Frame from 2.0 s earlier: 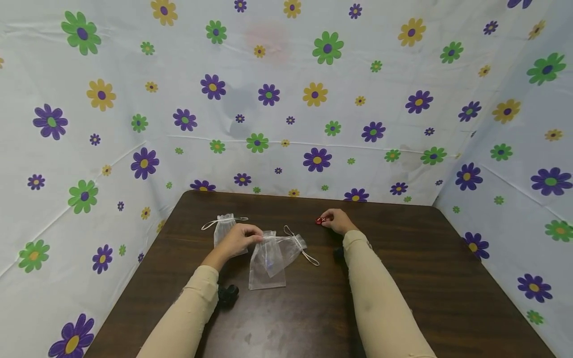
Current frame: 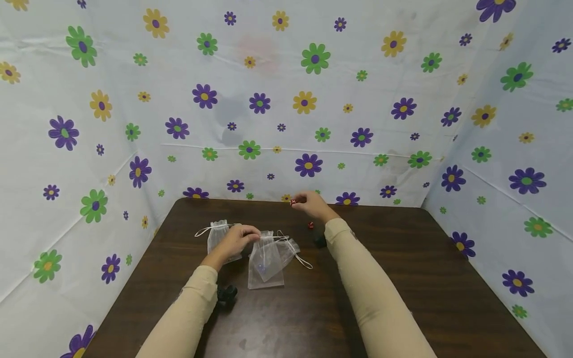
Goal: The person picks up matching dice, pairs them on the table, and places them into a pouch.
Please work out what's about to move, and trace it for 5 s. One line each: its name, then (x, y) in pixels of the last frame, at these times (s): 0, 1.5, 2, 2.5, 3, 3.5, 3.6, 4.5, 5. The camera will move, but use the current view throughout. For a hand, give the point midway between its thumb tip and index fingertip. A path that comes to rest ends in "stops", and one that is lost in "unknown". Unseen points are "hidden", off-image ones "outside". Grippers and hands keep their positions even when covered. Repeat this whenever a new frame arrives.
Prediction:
red die: (294, 202) (268, 212) (268, 241) (268, 272) stops
red die: (311, 226) (311, 226) (311, 226) (311, 226) (311, 226) (311, 224) (311, 223) (291, 208) (278, 203)
right hand: (291, 204) (265, 216) (264, 222) (273, 213) (309, 221) (311, 227) (311, 227) (288, 211) (275, 205)

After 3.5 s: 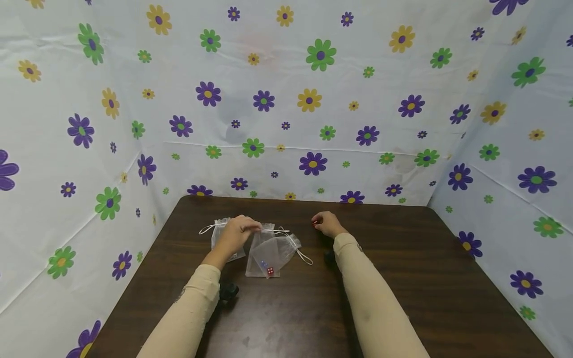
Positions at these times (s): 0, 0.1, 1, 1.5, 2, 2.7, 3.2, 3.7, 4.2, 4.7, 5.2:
red die: (269, 271) (269, 272) (270, 270) (272, 271) (271, 271) (271, 268) (267, 268) (269, 269) (271, 266) (269, 256) (268, 250)
red die: (315, 223) (315, 222) (295, 207) (282, 202) (273, 208) (263, 242) (256, 268) (256, 270) (259, 267) (257, 258) (258, 252)
sheer white drawstring pouch: (263, 253) (263, 252) (264, 252) (265, 253) (265, 253) (265, 251) (263, 249) (263, 250) (264, 247) (262, 241) (264, 238)
left hand: (259, 230) (259, 230) (259, 230) (260, 230) (260, 230) (259, 229) (258, 227) (250, 227) (240, 227) (238, 222) (238, 221)
right hand: (315, 226) (315, 226) (292, 210) (279, 204) (270, 210) (265, 220) (270, 233) (276, 233) (281, 230) (281, 227) (283, 225)

